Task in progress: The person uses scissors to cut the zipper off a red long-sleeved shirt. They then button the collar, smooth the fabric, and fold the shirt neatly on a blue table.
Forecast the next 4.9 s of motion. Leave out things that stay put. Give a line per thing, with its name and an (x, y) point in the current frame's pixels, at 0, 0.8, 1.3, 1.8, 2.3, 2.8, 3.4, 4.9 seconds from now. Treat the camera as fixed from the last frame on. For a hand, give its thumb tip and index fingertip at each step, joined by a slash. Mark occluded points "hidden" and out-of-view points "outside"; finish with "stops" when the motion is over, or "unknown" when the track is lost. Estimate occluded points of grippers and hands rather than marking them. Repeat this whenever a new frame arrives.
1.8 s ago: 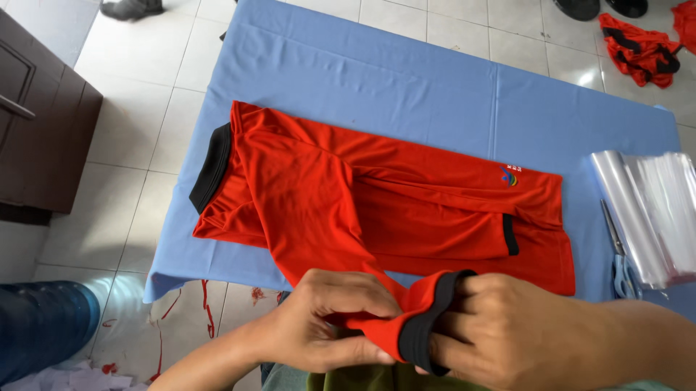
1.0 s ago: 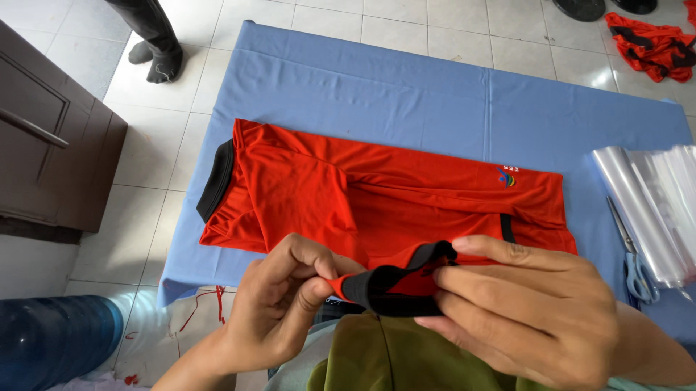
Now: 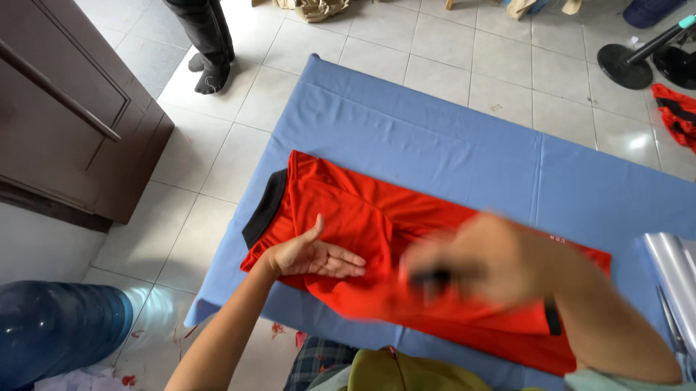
red long-sleeved polo shirt with black collar: (408, 255) (414, 239) (426, 253) (434, 263) (429, 263) (413, 260) stops
left hand: (321, 227)/(363, 268) (340, 251)/(326, 230) (394, 302)/(400, 255) (426, 305)/(440, 267) (558, 338)/(566, 310) (501, 255)/(507, 260) (502, 261)/(498, 222) (511, 270)/(520, 239)
right hand: (432, 289)/(419, 292) (379, 135)/(383, 124) (358, 165)/(369, 130) (573, 276)/(615, 274) (594, 299)/(606, 323) (523, 281)/(536, 253) (517, 266)/(533, 247) (485, 381)/(488, 344)

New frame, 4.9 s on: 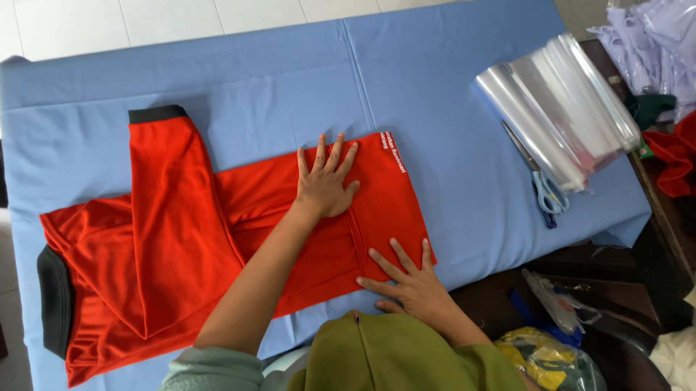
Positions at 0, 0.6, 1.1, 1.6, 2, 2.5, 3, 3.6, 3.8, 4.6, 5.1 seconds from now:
red long-sleeved polo shirt with black collar: (248, 250) (248, 249) (156, 260) (128, 265) (154, 260) (144, 270) (190, 283) (281, 234) stops
left hand: (361, 189)/(357, 152) (403, 169)/(388, 166) (153, 178)/(164, 186) (39, 225)/(51, 207) (53, 219)/(48, 221) (8, 232)/(10, 217) outside (187, 194)/(167, 196) (188, 194)/(175, 200) (286, 150)/(272, 154) (260, 151)/(252, 147)
right hand: (379, 308)/(365, 276) (403, 265)/(412, 263) (141, 375)/(182, 365) outside (89, 384)/(47, 378) (120, 347)/(54, 344) (292, 184)/(285, 174) (312, 146)/(322, 146) (313, 148)/(322, 150) (293, 205)/(287, 199) (304, 142)/(318, 151)

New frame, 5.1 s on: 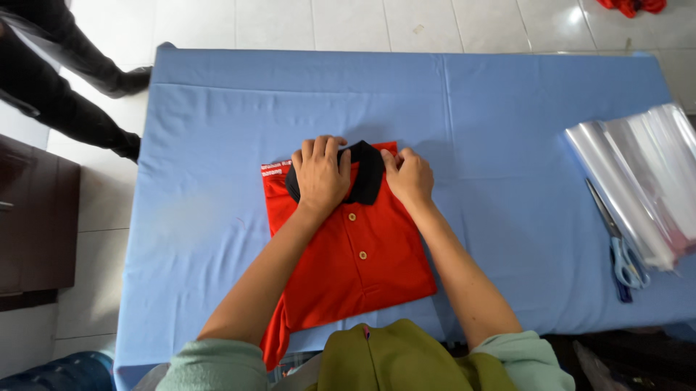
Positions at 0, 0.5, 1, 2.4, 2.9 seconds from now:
left hand: (348, 160)/(342, 154) (281, 206)/(272, 188) (237, 322)/(232, 328) (291, 311)/(283, 307) (286, 323)/(285, 317)
right hand: (386, 160)/(395, 170) (375, 185)/(382, 172) (267, 287)/(260, 281) (272, 266)/(289, 265) (276, 257)/(276, 258)

